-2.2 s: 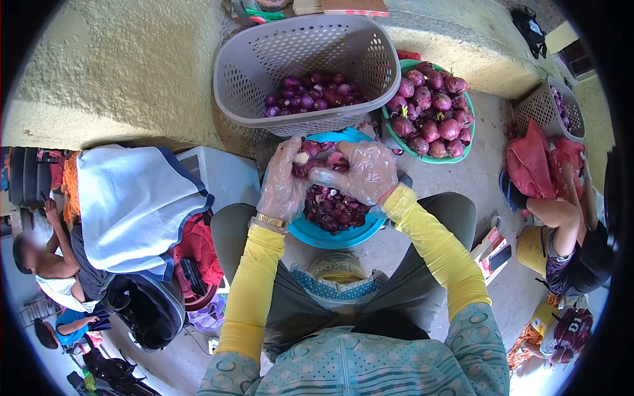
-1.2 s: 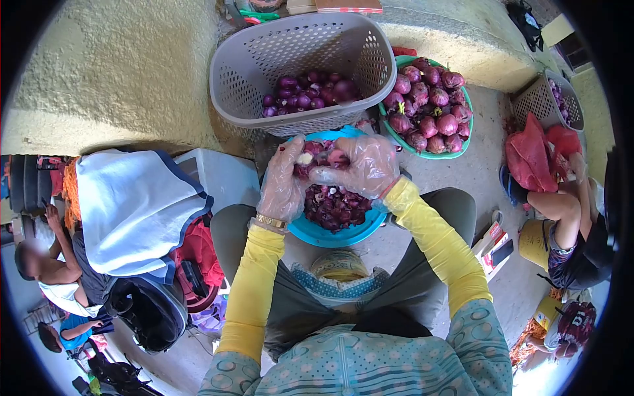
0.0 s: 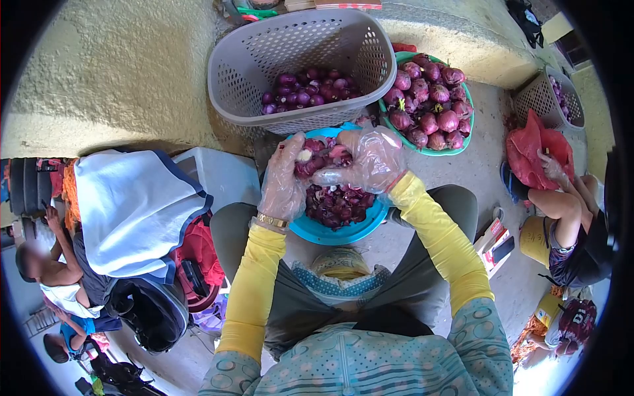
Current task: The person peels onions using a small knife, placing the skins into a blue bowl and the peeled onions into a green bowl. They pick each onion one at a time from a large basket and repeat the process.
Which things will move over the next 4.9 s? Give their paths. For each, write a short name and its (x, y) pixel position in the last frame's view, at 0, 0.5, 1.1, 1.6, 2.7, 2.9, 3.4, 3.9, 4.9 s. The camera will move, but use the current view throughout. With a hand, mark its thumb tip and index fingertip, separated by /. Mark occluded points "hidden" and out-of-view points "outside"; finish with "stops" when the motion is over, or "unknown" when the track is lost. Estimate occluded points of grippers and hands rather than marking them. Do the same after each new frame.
red onion: (305, 160) (306, 160) (308, 161) (308, 164) (314, 166) (317, 168) (322, 165) (297, 154) (307, 156)
pink utility knife: (337, 153) (335, 159) (337, 157) (336, 161) (334, 164) (336, 170) (348, 170) (336, 192) (334, 152)
left hand: (297, 137)/(309, 138) (299, 138)/(302, 143) (301, 140)/(304, 141) (301, 142)/(303, 144) (309, 148)/(321, 148) (308, 149)/(323, 155) (315, 151)/(330, 138) (284, 138)/(299, 133) (286, 136)/(306, 133)
right hand: (321, 180)/(344, 157) (318, 175)/(343, 161) (322, 183)/(346, 159) (317, 183)/(342, 161) (319, 191)/(341, 166) (321, 193)/(345, 168) (331, 192)/(349, 171) (329, 218)/(346, 194) (315, 178)/(332, 153)

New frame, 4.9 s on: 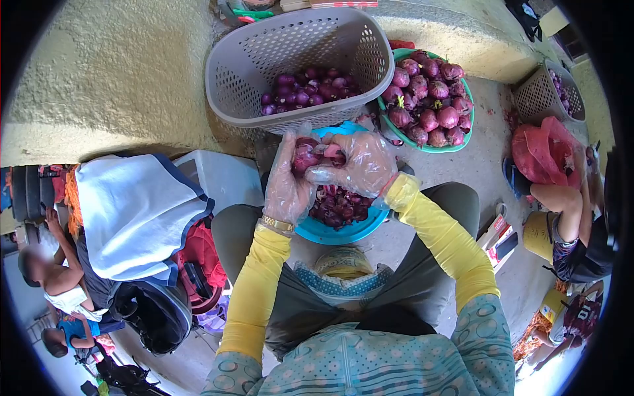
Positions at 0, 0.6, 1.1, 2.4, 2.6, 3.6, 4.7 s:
red onion: (305, 156) (304, 154) (308, 155) (310, 163) (316, 162) (309, 152) (308, 142)
pink utility knife: (332, 151) (332, 152) (335, 153) (339, 176) (343, 169) (337, 147) (344, 137)
left hand: (284, 137)/(304, 133) (277, 138)/(303, 135) (279, 136)/(313, 131) (291, 139)/(307, 137) (297, 139)/(318, 135) (289, 138)/(310, 128) (317, 158)/(303, 114)
right hand: (313, 179)/(331, 153) (314, 173)/(332, 154) (316, 178)/(336, 152) (327, 198)/(349, 170) (329, 194)/(352, 169) (318, 184)/(335, 149) (328, 164)/(354, 141)

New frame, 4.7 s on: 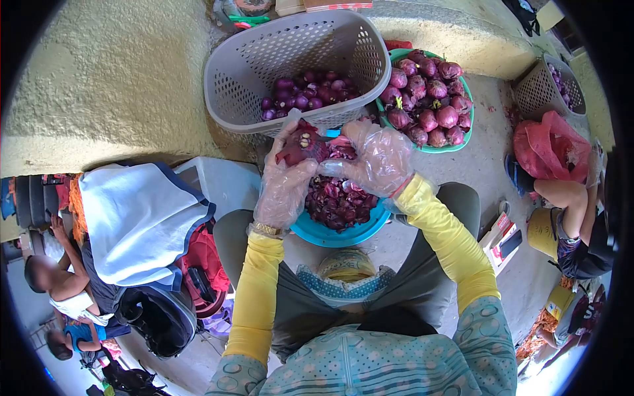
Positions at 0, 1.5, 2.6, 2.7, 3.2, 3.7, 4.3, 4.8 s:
red onion: (304, 148) (287, 140) (287, 149) (287, 148) (288, 150) (290, 154) (292, 161) (292, 164)
pink utility knife: (340, 142) (323, 145) hidden hidden hidden hidden hidden hidden
left hand: (313, 164)/(298, 120) (286, 147)/(274, 118) (247, 142)/(275, 123) (251, 141)/(277, 125) (252, 142)/(275, 124) (264, 142)/(292, 130) (274, 144)/(299, 140) (275, 145)/(301, 140)
right hand: (325, 169)/(350, 145) (306, 156)/(325, 151) (314, 162)/(305, 138) (312, 163)/(301, 139) (309, 166)/(300, 140) (311, 174)/(304, 139) (316, 180)/(303, 142) (318, 184)/(298, 153)

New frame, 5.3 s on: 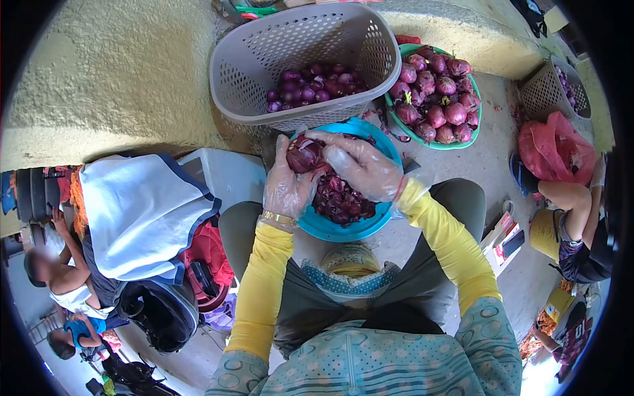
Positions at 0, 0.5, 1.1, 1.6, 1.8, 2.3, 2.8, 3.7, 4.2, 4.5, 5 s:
red onion: (304, 154) (311, 153) (310, 154) (307, 149) (297, 149) (311, 143) (313, 144) (321, 147) (318, 147) (317, 151) (309, 145)
pink utility knife: (332, 148) (340, 144) (347, 135) (349, 138) (348, 137) (356, 129) (345, 136) (369, 132) (376, 131) (390, 124) (394, 126)
left hand: (280, 138)/(303, 136) (287, 134)/(308, 132) (296, 133)/(308, 128) (290, 128)/(301, 123) (272, 127)/(293, 125) (300, 134)/(308, 121) (310, 135)/(314, 122) (314, 138)/(317, 123) (327, 145)/(324, 125) (320, 157)/(317, 125) (313, 144)/(313, 118)
right hand: (327, 158)/(310, 133) (327, 172)/(329, 112) (335, 151)/(338, 103) (339, 153)/(343, 110) (334, 154)/(341, 119) (343, 130)/(344, 122) (338, 147)/(336, 141) (350, 132)/(343, 129) (355, 131)/(349, 132) (369, 117)/(365, 119) (374, 119)/(364, 114)

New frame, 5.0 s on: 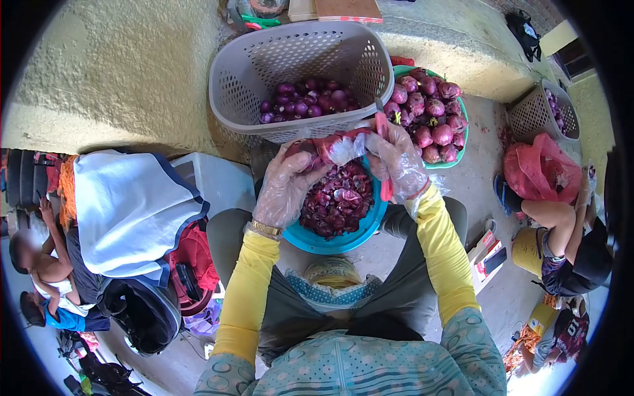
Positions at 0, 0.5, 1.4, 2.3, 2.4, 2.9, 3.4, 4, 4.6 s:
red onion: (302, 157) (295, 152) (280, 145) (294, 147) (296, 148) (289, 105) hidden hidden hidden
pink utility knife: (383, 144) (384, 146) (355, 173) (361, 157) (362, 155) (355, 153) (380, 134) (438, 128) (382, 143)
red onion: (442, 135) (442, 135) (442, 135) (442, 135) (442, 135) (442, 135) (442, 135) (442, 131) (346, 139)
left hand: (306, 156)/(307, 132) (284, 152)/(290, 131) (267, 149)/(273, 124) (305, 170)/(282, 116) (307, 174)/(284, 115) (268, 99)/(287, 96) (268, 104)/(286, 99) (266, 110)/(278, 102) (320, 142)/(348, 140)
right hand: (365, 137)/(356, 131) (368, 149)/(355, 139) (341, 195)/(341, 192) (353, 144)/(349, 159) (353, 145)/(351, 160) (347, 149)/(349, 157) (364, 130)/(363, 128) (435, 138)/(444, 115) (344, 146)/(348, 123)

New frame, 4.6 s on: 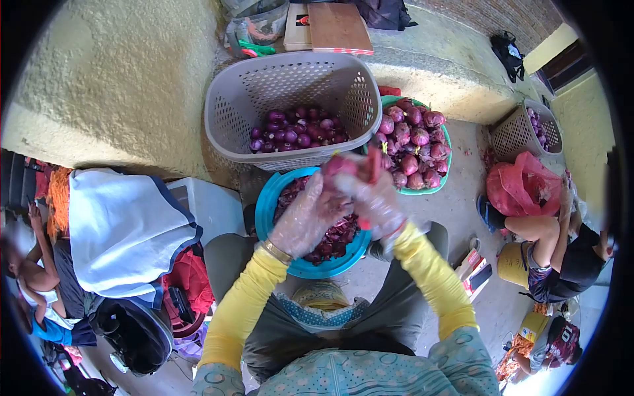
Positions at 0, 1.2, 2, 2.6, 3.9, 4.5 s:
pink utility knife: (371, 176) (348, 197) (333, 193) (327, 187) (321, 187) (334, 194)
red onion: (339, 173) (298, 179) (304, 178) (305, 179) (304, 188) (288, 186)
left hand: (315, 176)/(340, 173) (312, 197)/(288, 152) (317, 195)/(297, 153) (318, 192)/(298, 155) (300, 171)/(305, 168) (301, 189)/(292, 186)
right hand: (337, 180)/(340, 157) (354, 212)/(349, 185) (343, 218)/(345, 184) (341, 220)/(339, 178) (337, 222)/(331, 182) (342, 215)/(349, 178)

